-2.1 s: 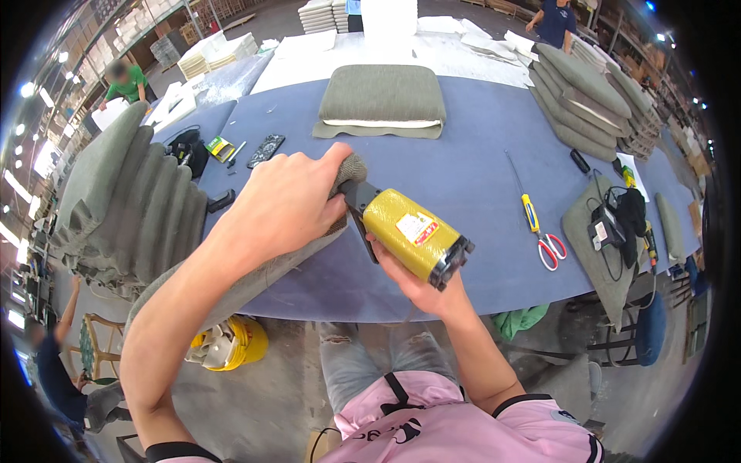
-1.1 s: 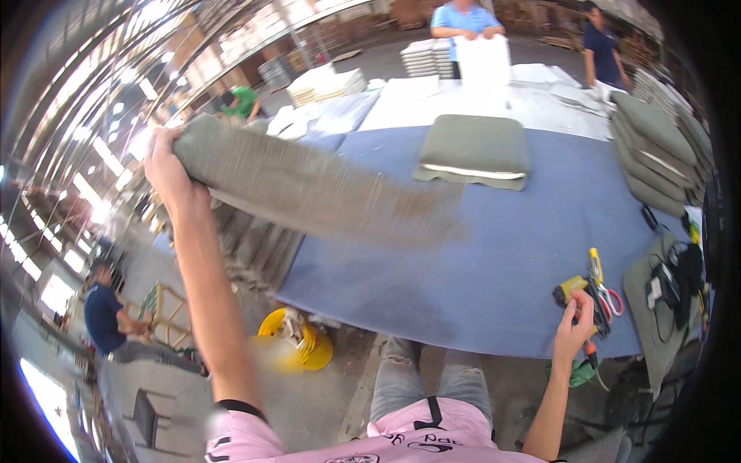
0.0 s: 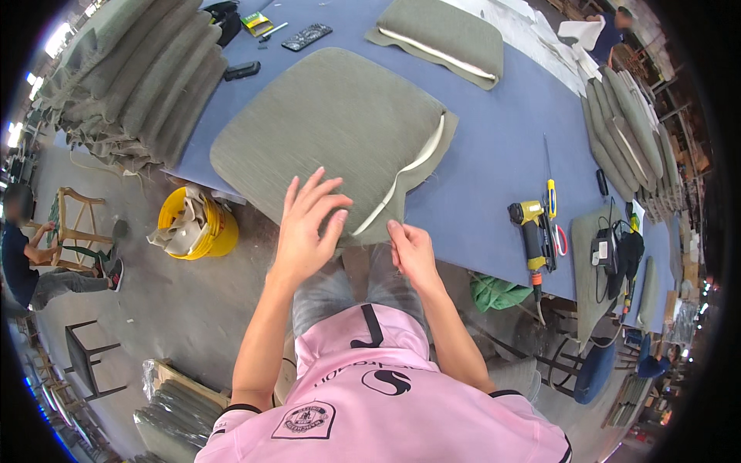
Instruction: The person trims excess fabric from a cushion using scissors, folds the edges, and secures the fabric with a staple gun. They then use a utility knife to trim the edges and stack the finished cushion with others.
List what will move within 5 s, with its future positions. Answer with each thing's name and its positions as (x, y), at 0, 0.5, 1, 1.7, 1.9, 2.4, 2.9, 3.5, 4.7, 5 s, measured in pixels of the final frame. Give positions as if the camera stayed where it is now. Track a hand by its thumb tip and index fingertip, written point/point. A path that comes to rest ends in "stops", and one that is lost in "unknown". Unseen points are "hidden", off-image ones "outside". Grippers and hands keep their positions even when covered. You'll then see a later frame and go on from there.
gray-green fabric cushion: (333, 141) (347, 158) (366, 153) (355, 157) (356, 153) (350, 151) (340, 159) (338, 164) (335, 171) (343, 168)
yellow pneumatic staple gun: (529, 220) (529, 220) (529, 220) (437, 268) (388, 276) (381, 273) (514, 229) (527, 225) (523, 235) (413, 267)
left hand: (341, 216)/(344, 206) (372, 251)/(359, 236) (360, 240)/(352, 233) (358, 231)/(342, 232) (358, 230)/(341, 233) (357, 236)/(342, 240) (339, 222)/(329, 226) (383, 224)/(374, 214) (391, 224)/(371, 224) (391, 221)/(371, 221)
right hand: (388, 219)/(390, 248) (385, 243)/(383, 269) (408, 243)/(407, 252) (429, 292)/(438, 266) (385, 301)/(389, 270) (379, 298)/(388, 270) (498, 252)/(512, 239) (395, 233)/(387, 261) (507, 256)/(523, 236) (399, 288)/(413, 262)

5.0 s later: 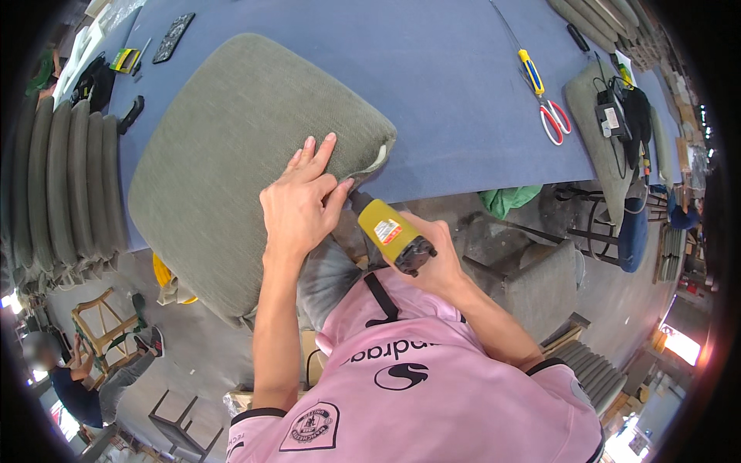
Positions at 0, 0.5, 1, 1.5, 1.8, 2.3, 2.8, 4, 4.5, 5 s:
gray-green fabric cushion: (252, 162) (252, 161) (258, 170) (263, 155) (264, 146) (261, 144) (261, 154) (260, 154) (262, 154) (257, 159)
yellow pneumatic staple gun: (391, 233) (383, 229) (460, 238) (429, 203) (423, 194) (418, 187) (428, 212) (417, 208) (406, 202) (408, 213)
left hand: (345, 184)/(322, 195) (348, 185)/(325, 196) (378, 179)/(355, 179) (376, 141)/(361, 143) (378, 140)/(362, 144) (385, 145)/(370, 147) (372, 155)/(353, 154) (360, 165)/(346, 165) (366, 168)/(351, 167) (353, 176)/(336, 176)
right hand: (390, 255)/(392, 219) (380, 257)/(381, 227) (433, 256)/(452, 228) (427, 237)/(423, 199) (419, 227)/(418, 190) (414, 224)/(416, 185) (417, 238)/(424, 198) (409, 240)/(409, 204) (400, 235)/(403, 200) (406, 242)/(406, 208)

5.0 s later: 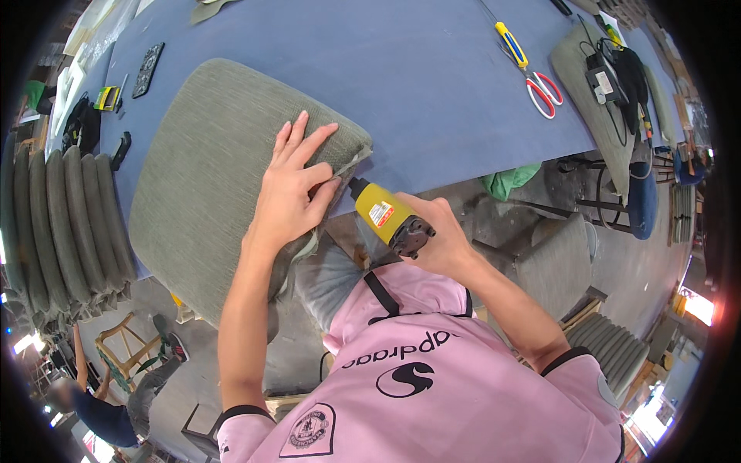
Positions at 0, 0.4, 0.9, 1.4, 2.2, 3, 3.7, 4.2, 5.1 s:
yellow pneumatic staple gun: (389, 216) (383, 220) (380, 227) (376, 233) (370, 223) (374, 234) (371, 237) (370, 237) (369, 244)
left hand: (334, 184)/(316, 188) (336, 185)/(319, 190) (324, 192)/(307, 200) (329, 192)/(311, 201) (333, 178)/(315, 187) (319, 199)/(296, 206) (315, 213)/(295, 216) (317, 218)/(296, 224) (314, 228)/(293, 232)
right hand: (395, 244)/(390, 210) (385, 249)/(380, 212) (383, 255)/(378, 221) (379, 258)/(376, 229) (378, 247)/(377, 221) (377, 258)/(368, 224) (374, 264)/(367, 231) (373, 262)/(369, 233) (372, 271)/(365, 241)

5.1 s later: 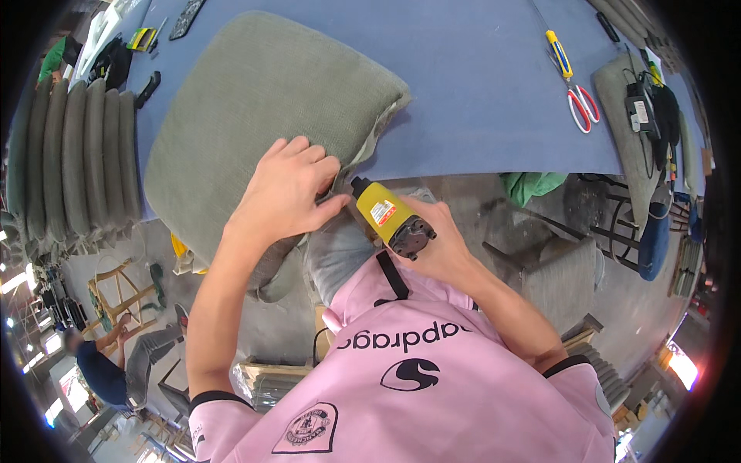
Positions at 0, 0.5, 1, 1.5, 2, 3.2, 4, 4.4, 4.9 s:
yellow pneumatic staple gun: (391, 216) (380, 216) (392, 215) (385, 221) (389, 216) (373, 224) (387, 212) stops
left hand: (338, 190)/(315, 189) (336, 180)/(313, 182) (334, 184)/(304, 182) (332, 186)/(304, 181) (330, 191)/(305, 192) (334, 185)/(313, 185) (334, 176)/(310, 177) (341, 174)/(317, 176) (325, 186)/(306, 184)

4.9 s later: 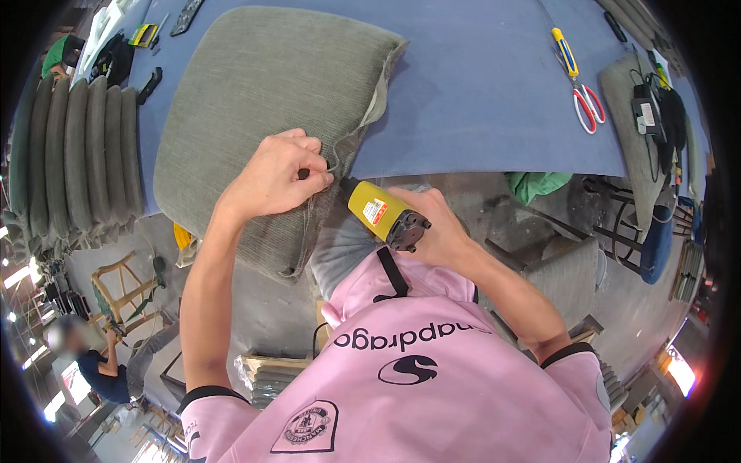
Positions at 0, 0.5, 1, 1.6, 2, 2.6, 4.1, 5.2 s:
yellow pneumatic staple gun: (383, 212) (381, 212) (373, 225) (372, 231) (385, 227) (397, 210) (402, 236) (382, 248)
left hand: (323, 182)/(304, 180) (328, 191)/(304, 190) (326, 195)/(302, 192) (315, 208)/(290, 206) (323, 195)/(299, 195) (334, 186)/(310, 186) (336, 218)/(311, 219) (319, 223)/(296, 220)
right hand: (388, 242)/(384, 207) (386, 239)/(386, 213) (382, 252)/(377, 221) (380, 259)/(374, 227) (386, 249)/(386, 218) (402, 238)/(400, 207) (399, 262)/(395, 226) (387, 275)/(376, 241)

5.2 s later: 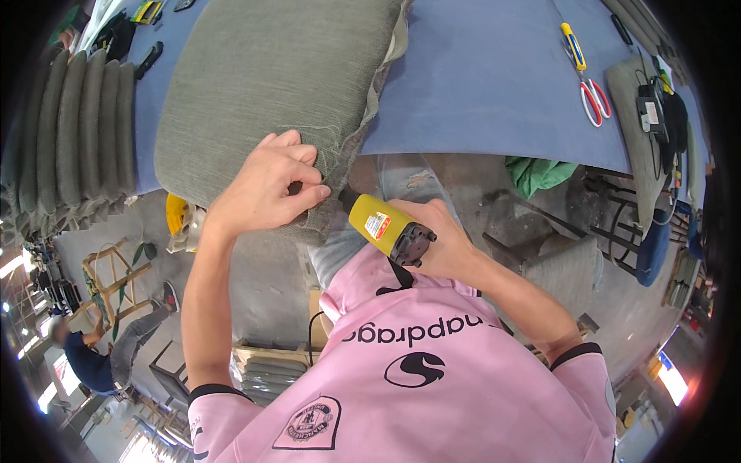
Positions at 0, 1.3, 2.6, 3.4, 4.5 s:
yellow pneumatic staple gun: (387, 228) (383, 237) (442, 215) (416, 229) (408, 233)
left hand: (321, 197)/(296, 194) (319, 206)/(294, 206) (351, 193)/(329, 192) (347, 200)/(322, 202) (326, 221)/(350, 177)
right hand: (392, 257)/(381, 220) (390, 269)/(379, 233) (436, 238)/(434, 205) (416, 256)/(402, 216) (414, 260)/(399, 224)

